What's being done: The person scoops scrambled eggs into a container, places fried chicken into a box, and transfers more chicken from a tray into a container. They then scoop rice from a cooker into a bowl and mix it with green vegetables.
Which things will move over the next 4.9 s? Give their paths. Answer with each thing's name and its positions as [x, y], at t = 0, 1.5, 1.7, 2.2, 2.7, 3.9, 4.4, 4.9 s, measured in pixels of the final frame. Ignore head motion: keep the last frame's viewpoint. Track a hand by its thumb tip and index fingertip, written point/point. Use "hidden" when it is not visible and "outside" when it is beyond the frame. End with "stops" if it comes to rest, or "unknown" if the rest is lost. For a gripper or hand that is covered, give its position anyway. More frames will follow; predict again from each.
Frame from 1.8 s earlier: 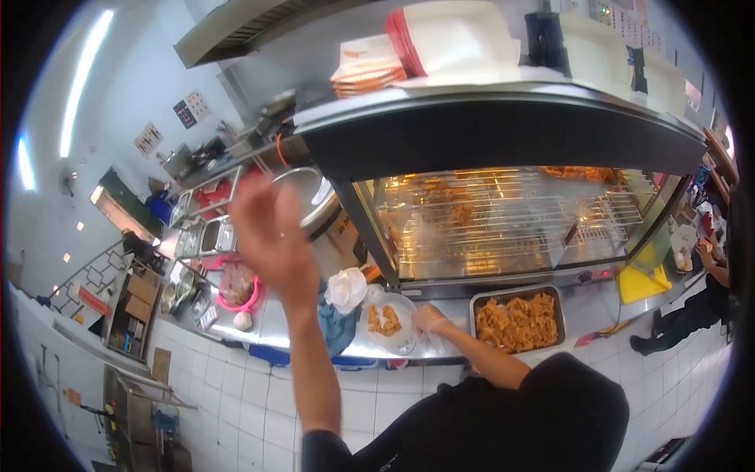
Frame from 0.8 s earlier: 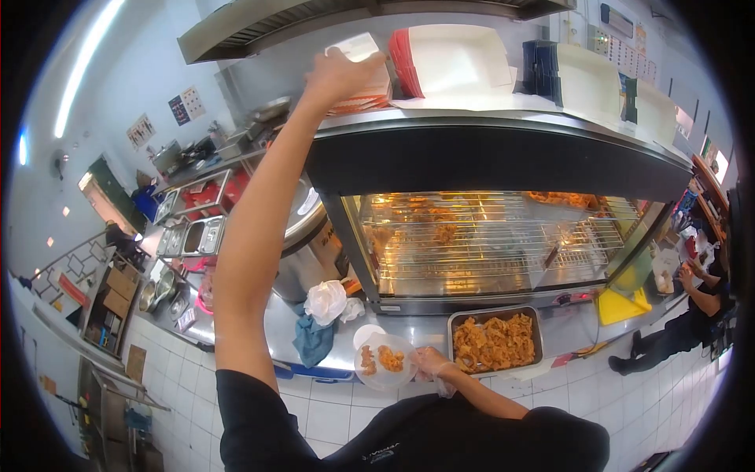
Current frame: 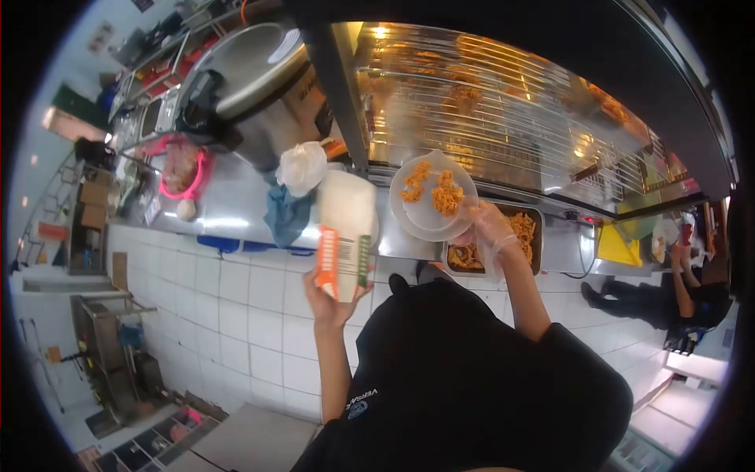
clear plastic bowl: [433, 197] [413, 190] [355, 208] [350, 213] stops
small white printed paper box: [344, 236] [378, 228] [374, 237] [380, 261] [376, 259] [613, 300] [628, 264] [634, 271]
small portion of fried chicken pieces: [436, 190] [400, 226] [400, 235] [402, 256] [398, 261] [606, 311] [624, 273] hidden
left hand: [314, 265]/[345, 243] [361, 252]/[365, 247] [370, 249]/[365, 244] [372, 281]/[365, 273] [381, 264]/[369, 260] [616, 281]/[611, 282] [626, 253]/[621, 249] [627, 267]/[632, 258]
right hand: [461, 202]/[452, 204] [426, 217]/[434, 203] [381, 212]/[384, 211] [371, 204]/[376, 203] [402, 241]/[404, 241] [624, 304]/[620, 300] [634, 264]/[631, 259] [636, 271]/[635, 263]

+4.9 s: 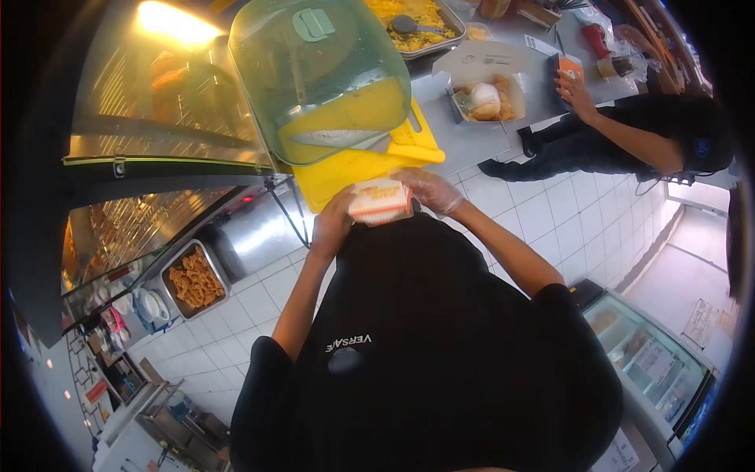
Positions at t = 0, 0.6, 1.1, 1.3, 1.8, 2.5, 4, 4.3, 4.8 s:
small white printed paper box: [380, 202] [385, 201] [379, 192] [374, 192] [373, 180] [359, 177] [556, 106] [537, 74] [539, 67]
orange katsu meal box: [485, 93] [485, 93] [485, 93] [485, 93] [485, 93] [485, 93] [485, 93] [488, 92] [471, 102]
left hand: [351, 209]/[352, 190] [365, 216]/[369, 194] [364, 204]/[350, 199] [363, 199]/[365, 203] [361, 195]/[364, 193] [340, 188]/[347, 185] [483, 78]/[473, 48] [497, 67]/[486, 43] [470, 108]/[459, 95]
right hand: [404, 189]/[395, 177] [392, 201]/[401, 194] [387, 177]/[392, 182] [384, 171]/[388, 180] [389, 156]/[383, 168] [381, 164]/[373, 171] [569, 111]/[562, 113] [551, 76]/[548, 80] [526, 60]/[517, 51]

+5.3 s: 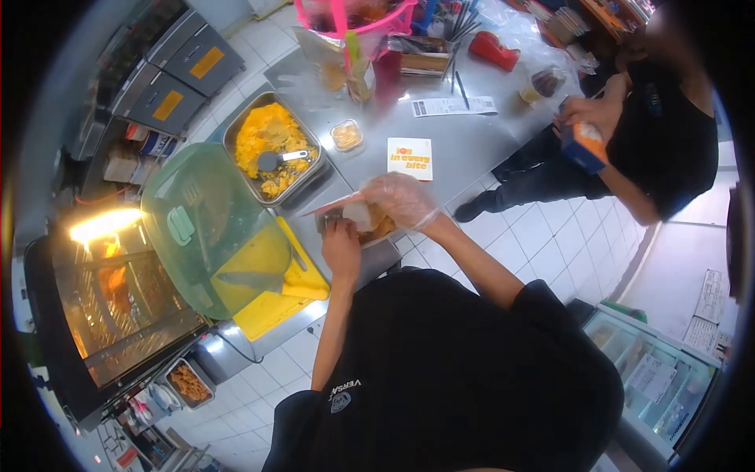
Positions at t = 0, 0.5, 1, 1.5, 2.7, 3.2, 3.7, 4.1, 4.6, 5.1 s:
left hand: [351, 227]/[349, 223] [353, 231]/[321, 216] [340, 244]/[325, 232] [319, 244]/[325, 242] [360, 250]/[350, 228] [357, 261]/[357, 238] [349, 257]/[359, 238] [356, 259]/[362, 241] [358, 255]/[362, 237] [367, 253]/[374, 235]
right hand: [378, 198]/[367, 193] [396, 241]/[384, 229] [379, 209]/[376, 199] [368, 205]/[383, 205] [376, 245]/[360, 227] [384, 253]/[366, 230] [385, 241]/[369, 230] [393, 241]/[379, 236] [392, 233]/[377, 227] [396, 188]/[387, 163]

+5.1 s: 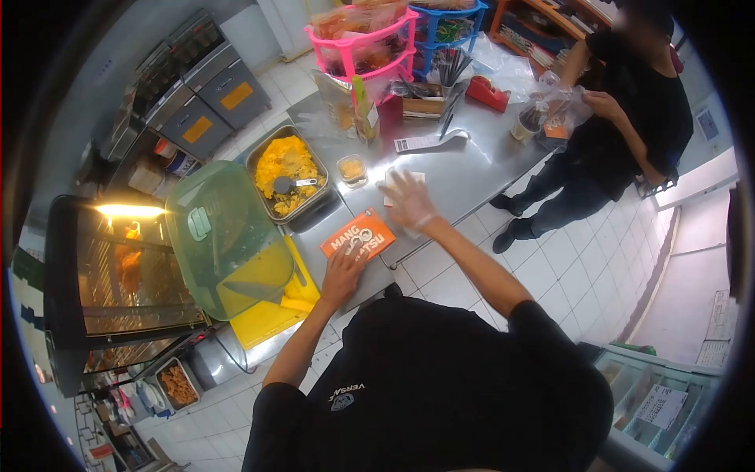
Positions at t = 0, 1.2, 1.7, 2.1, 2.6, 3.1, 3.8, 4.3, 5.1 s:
small white printed paper box: [405, 186] [479, 130] [479, 130] [479, 130] [479, 130] [479, 130] hidden hidden hidden
orange katsu meal box: [357, 238] [443, 172] [469, 158] [469, 159] [469, 159] [469, 159] [469, 159] [469, 159] hidden
small clear sauce cup: [352, 170] [359, 165] [466, 127] [468, 134] [459, 148] hidden hidden hidden hidden
left hand: [360, 269]/[366, 252] [363, 177]/[361, 154] [464, 147]/[461, 117] [474, 153]/[455, 125] [432, 279]/[423, 280] [333, 395]/[336, 398] [259, 412]/[260, 410] [205, 421]/[209, 417] [181, 413]/[182, 409]
right hand: [389, 212]/[382, 189] [440, 187]/[442, 168] [470, 170]/[477, 156] [495, 222]/[497, 217] [448, 262]/[450, 263] [286, 373]/[290, 364] [223, 374]/[229, 372] [172, 375]/[175, 372] [172, 389]/[170, 384]

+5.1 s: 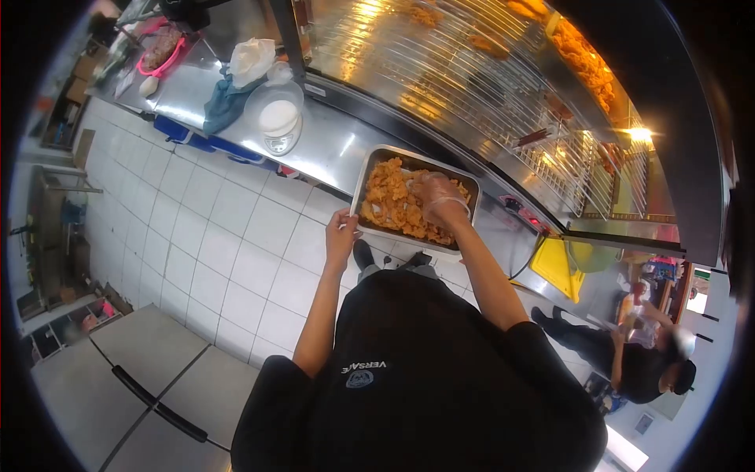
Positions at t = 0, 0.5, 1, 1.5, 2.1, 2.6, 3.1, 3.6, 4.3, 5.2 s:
steel tray of fried chicken: [415, 198] [415, 200] [415, 199] [416, 200] [417, 201] [540, 258] [627, 245] [653, 181] [653, 181] hidden
single piece of fried chicken: hidden hidden hidden hidden [458, 209] [568, 309] [629, 325] [639, 218] hidden hidden
sliding glass warmer door: [436, 71] [436, 71] [436, 71] [436, 71] [436, 71] [436, 71] [436, 71] [436, 71] [574, 162] [327, 156]
left hand: [355, 215]/[353, 210] [349, 203]/[349, 197] [349, 215]/[350, 211] [350, 211]/[351, 208] [356, 207]/[356, 202] [506, 227]/[504, 219] [642, 189]/[635, 166] [558, 175]/[547, 144] [615, 245]/[608, 221] [155, 179]/[161, 166]
right hand: [421, 192]/[418, 181] [448, 188]/[439, 183] [431, 189]/[434, 186] [437, 184]/[439, 185] [469, 218]/[467, 219] [577, 310]/[573, 300] [621, 312]/[634, 313] [653, 228]/[652, 217] [494, 287]/[491, 284] [209, 232]/[213, 227]

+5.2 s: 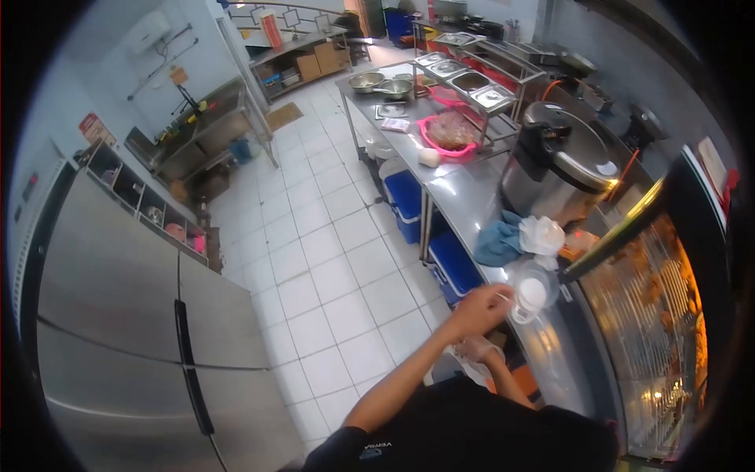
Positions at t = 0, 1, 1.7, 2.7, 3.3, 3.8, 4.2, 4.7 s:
single piece of fried chicken: hidden [339, 133] [430, 79] [431, 86] [431, 86] [431, 86] [431, 86] hidden
steel bowl of green rice: [395, 88] [395, 88] [395, 88] [395, 88] [395, 88] [396, 86] [362, 86] [322, 134]
white plastic rice paddle: hidden [392, 93] [392, 93] [392, 93] [392, 93] [396, 89] [366, 82] [335, 128]
left hand: [507, 304]/[507, 293] [306, 205]/[309, 210] [306, 154]/[305, 157] [358, 69]/[358, 69] [374, 82]/[376, 84] [383, 86]/[383, 88] [347, 86]/[350, 87] [309, 135]/[311, 138]
right hand: [455, 347]/[455, 343] [333, 118]/[335, 123] [417, 67]/[417, 70] [357, 73]/[364, 77] [408, 90]/[413, 94] [389, 86]/[393, 92] [354, 83]/[359, 84] [327, 127]/[330, 131]

